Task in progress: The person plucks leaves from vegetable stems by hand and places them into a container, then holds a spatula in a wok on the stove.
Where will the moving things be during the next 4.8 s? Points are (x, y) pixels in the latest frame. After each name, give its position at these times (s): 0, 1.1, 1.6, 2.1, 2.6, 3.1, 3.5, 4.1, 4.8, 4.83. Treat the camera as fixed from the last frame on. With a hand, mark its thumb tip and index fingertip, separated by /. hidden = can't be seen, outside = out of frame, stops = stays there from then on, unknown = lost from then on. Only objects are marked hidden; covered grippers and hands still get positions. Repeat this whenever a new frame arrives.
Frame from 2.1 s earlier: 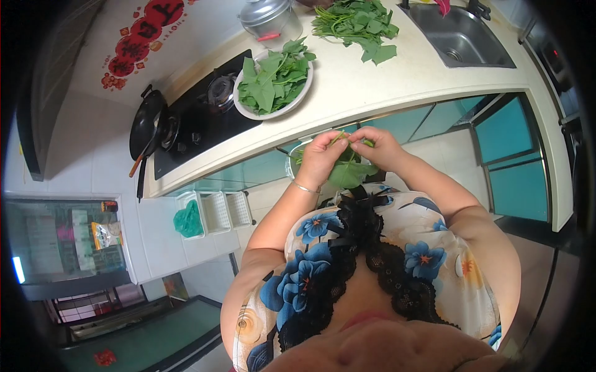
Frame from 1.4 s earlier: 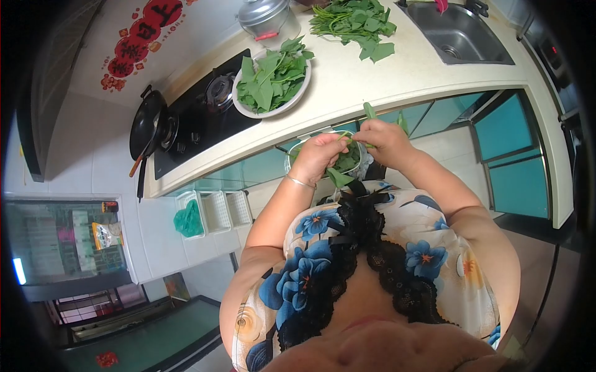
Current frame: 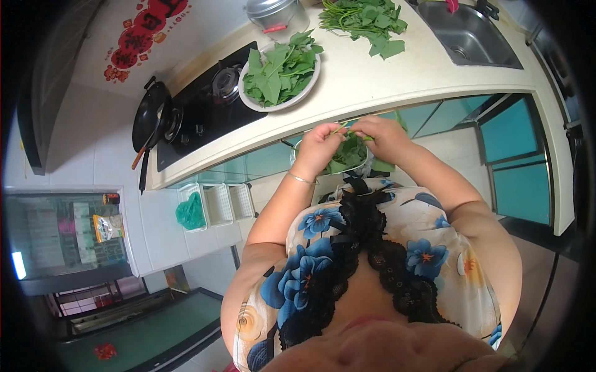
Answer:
leafy green sprig: (361, 139) (351, 149) (359, 144) (383, 129) (382, 144) (360, 153) (348, 150) (310, 151) (293, 160) (292, 160)
left hand: (342, 132)/(346, 132) (340, 129)/(343, 131) (332, 134)/(333, 137) (324, 134)/(326, 138) (327, 131)/(326, 135) (337, 123)/(342, 122) (350, 136)/(351, 128) (305, 132)/(311, 128) (296, 146)/(295, 145) (296, 145)/(296, 145)
right hand: (367, 139)/(355, 130) (346, 134)/(341, 128) (364, 107)/(359, 109) (394, 94)/(388, 93) (378, 113)/(374, 114) (357, 114)/(350, 119) (349, 109)/(332, 125) (312, 134)/(311, 130) (303, 148)/(302, 142) (302, 149)/(301, 143)

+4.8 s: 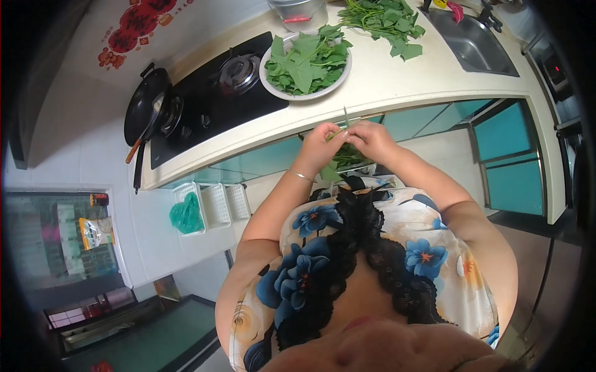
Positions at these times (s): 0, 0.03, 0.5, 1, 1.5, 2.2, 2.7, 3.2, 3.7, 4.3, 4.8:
leafy green sprig: (339, 151) (338, 150) (336, 151) (365, 144) (357, 146) (344, 143) (347, 144) (307, 119) (286, 40) (281, 53) hidden
small leaf with stalk: hidden hidden hidden hidden hidden hidden hidden (365, 157) (394, 157) (392, 139) (344, 138)
left hand: (346, 135)/(343, 134) (345, 134)/(342, 134) (340, 132)/(341, 135) (336, 133)/(332, 129) (353, 135)/(350, 130) (342, 133)/(344, 133) (342, 141)/(341, 137) (288, 109)/(289, 110) (307, 49)/(300, 41) (327, 68)/(320, 62) (336, 135)/(336, 126)
right hand: (350, 138)/(349, 132) (349, 139)/(348, 133) (349, 141)/(347, 137) (363, 119)/(357, 121) (356, 123)/(347, 124) (347, 129)/(344, 124) (348, 138)/(352, 140) (368, 127)/(366, 129) (404, 129)/(404, 131) (386, 117)/(384, 116) (351, 136)/(348, 132)

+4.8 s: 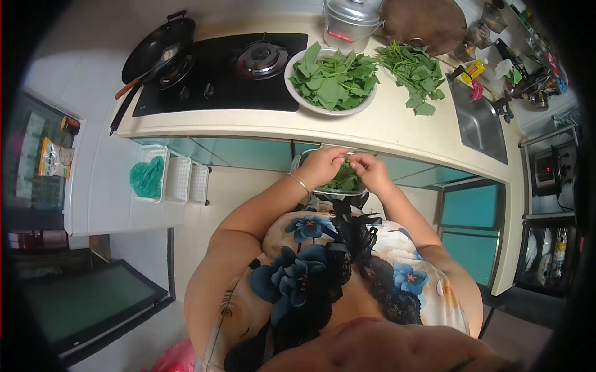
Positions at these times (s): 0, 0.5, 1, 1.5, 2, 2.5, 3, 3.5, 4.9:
small leaf with stalk: (347, 164) (342, 171) (343, 170) (346, 167) (362, 162) (367, 161) (368, 158) (357, 165) (376, 77)
left hand: (343, 158)/(346, 150) (338, 165)/(338, 162) (339, 163)/(339, 161) (343, 159)/(345, 160) (347, 160)/(349, 161) (355, 160)/(358, 160) (354, 165)/(355, 165) (354, 165)/(355, 165) (348, 163)/(346, 157)
right hand: (353, 164)/(351, 159) (346, 167)/(348, 164) (349, 165)/(349, 162) (350, 164)/(349, 160) (371, 158)/(370, 156) (376, 163)/(378, 163) (369, 168)/(369, 164) (361, 165)/(358, 163) (377, 83)/(378, 73)

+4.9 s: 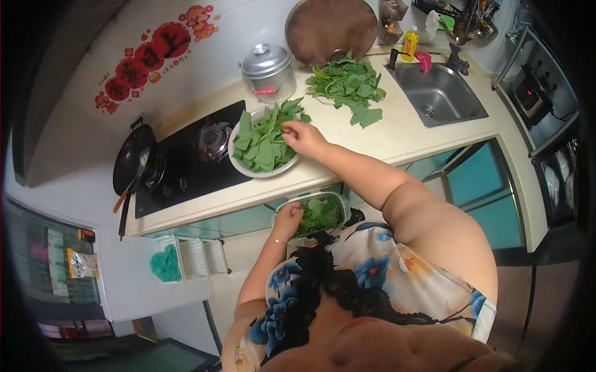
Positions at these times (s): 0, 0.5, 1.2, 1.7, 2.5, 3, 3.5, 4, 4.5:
pile of leafy green stems: (347, 85) (347, 79) (359, 102) (374, 111) (374, 122) stops
long leafy green stem: hidden hidden hidden hidden (406, 82) (341, 131) (336, 148) (335, 157) (324, 152)
left hand: (302, 211)/(300, 205) (310, 210)/(308, 207) (317, 196)/(316, 195) (331, 187)/(330, 186) (310, 205)/(311, 202) (317, 188)/(320, 181) (320, 199)/(322, 194) (318, 201)/(315, 196) (315, 199)/(317, 197)
right hand: (285, 135)/(285, 124) (329, 84)/(333, 82) (371, 116)/(359, 109) (395, 132)/(384, 123) (412, 76)/(415, 67) (332, 183)/(327, 172) (344, 185)/(339, 168) (340, 179)/(340, 173) (345, 154)/(342, 155)

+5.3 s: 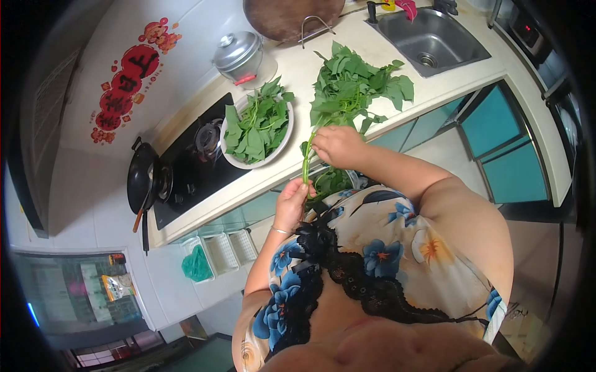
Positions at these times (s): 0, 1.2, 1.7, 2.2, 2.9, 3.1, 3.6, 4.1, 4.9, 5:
long leafy green stem: (313, 138) (310, 135) (312, 138) (315, 133) (321, 156) (321, 162) (309, 180) hidden hidden hidden
bunch of plucked green leaves: hidden hidden hidden hidden hidden hidden (369, 142) (363, 169) (335, 157) (335, 156)
left hand: (306, 185)/(312, 182) (304, 185)/(310, 183) (302, 185)/(310, 183) (302, 184)/(308, 183) (299, 188)/(303, 187) (297, 190)/(300, 188) (296, 198)/(297, 197) (300, 192)/(297, 183) (316, 181)/(319, 180) (315, 182)/(318, 181)
right hand: (318, 149)/(320, 145) (316, 155)/(314, 148) (315, 165)/(314, 161) (338, 139)/(339, 143) (338, 149)/(329, 144) (341, 156)/(330, 151) (363, 117)/(363, 116) (357, 150)/(354, 146) (332, 178)/(321, 174) (331, 180)/(321, 176)

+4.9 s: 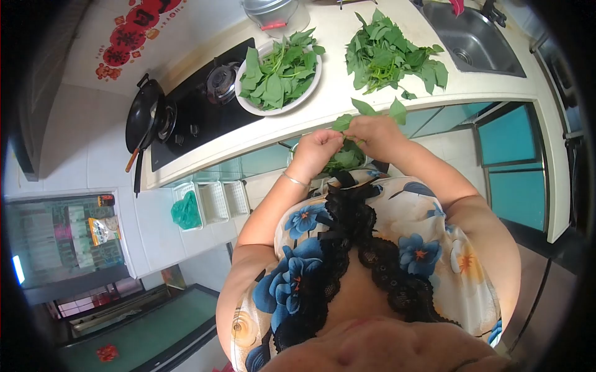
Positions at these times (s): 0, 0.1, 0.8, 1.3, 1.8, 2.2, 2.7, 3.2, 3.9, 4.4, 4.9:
bunch of plucked green leaves: (365, 121) (365, 120) (343, 127) (351, 113) (281, 68) (275, 72) hidden hidden hidden hidden hidden
green leaf with stalk: hidden hidden hidden hidden hidden (326, 105) (369, 148) (351, 148) (334, 146) (335, 135) (320, 140)
left hand: (340, 141)/(344, 141) (339, 142)/(341, 141) (322, 135)/(324, 133) (306, 144)/(307, 142) (308, 154)/(308, 151) (303, 154)/(305, 150) (311, 147)/(317, 141) (334, 138)/(337, 134) (319, 136)/(320, 133) (318, 143)/(320, 141) (307, 129)/(310, 129)
right hand: (359, 141)/(348, 135) (357, 144)/(348, 137) (350, 116)/(345, 112) (358, 92)/(354, 88) (294, 65)/(281, 55) (314, 110)/(310, 99) (346, 111)/(341, 118) (342, 129)/(334, 125) (328, 139)/(325, 132) (331, 139)/(326, 135) (318, 128)/(315, 126)

